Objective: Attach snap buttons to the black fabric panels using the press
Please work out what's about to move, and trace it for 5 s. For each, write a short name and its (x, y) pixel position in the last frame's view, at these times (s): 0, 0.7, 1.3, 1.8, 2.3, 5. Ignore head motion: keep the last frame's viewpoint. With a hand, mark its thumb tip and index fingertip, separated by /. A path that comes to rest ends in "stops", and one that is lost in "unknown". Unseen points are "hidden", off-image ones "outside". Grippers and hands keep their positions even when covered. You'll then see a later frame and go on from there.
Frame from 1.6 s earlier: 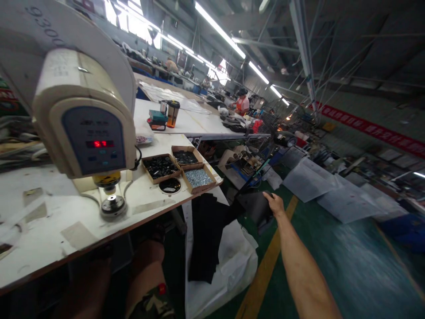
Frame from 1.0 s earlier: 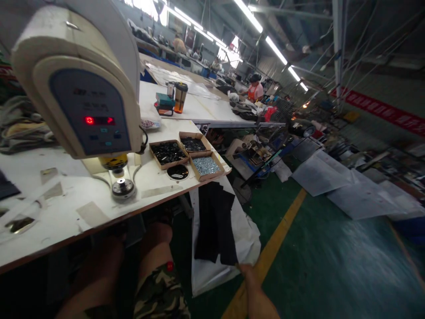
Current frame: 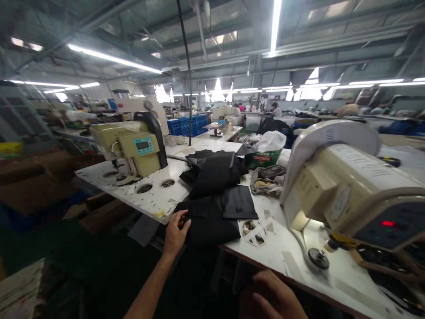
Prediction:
black fabric panel: (206, 219) (206, 219) (202, 223) (204, 224) (229, 261) (243, 181)
left hand: (189, 220)/(187, 212) (190, 187)/(187, 183) (192, 210)/(189, 204) (191, 214)/(192, 212) (225, 293)/(235, 283) unknown
right hand: (249, 286)/(246, 274) (216, 229)/(221, 215) (225, 225)/(228, 214) (228, 226)/(228, 217) (269, 243)/(250, 237) (281, 255)/(278, 243)

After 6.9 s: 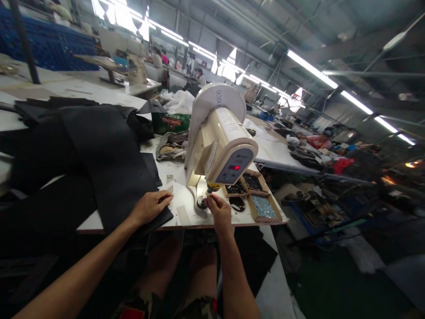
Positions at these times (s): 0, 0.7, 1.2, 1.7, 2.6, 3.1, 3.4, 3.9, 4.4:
silver snap button parts: hidden hidden hidden hidden (262, 202) (261, 201) (260, 202) (264, 201) (213, 197)
dark snap button parts: hidden hidden hidden hidden (248, 180) (253, 182) (253, 181) (245, 207) (179, 198)
right hand: (210, 199)/(210, 195) (212, 193)/(212, 194) (221, 202)/(221, 195) (259, 205)/(262, 203) (264, 202)/(261, 199) (263, 202)/(259, 200) (261, 203)/(259, 200) (265, 201)/(264, 199) (217, 196)/(215, 195)

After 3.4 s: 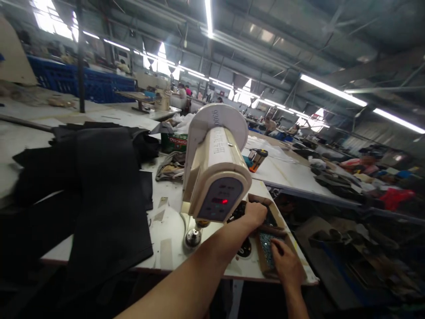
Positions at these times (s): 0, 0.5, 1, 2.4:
silver snap button parts: (273, 243) (278, 243) (204, 233) (204, 231)
dark snap button parts: (263, 213) (244, 255) (164, 228) (195, 229)
left hand: (266, 214)/(264, 216) (247, 262)/(250, 260) (167, 230)/(170, 228) (198, 230)/(198, 232)
right hand: (274, 245)/(272, 240) (280, 244)/(279, 240) (208, 232)/(208, 229) (208, 231)/(209, 226)

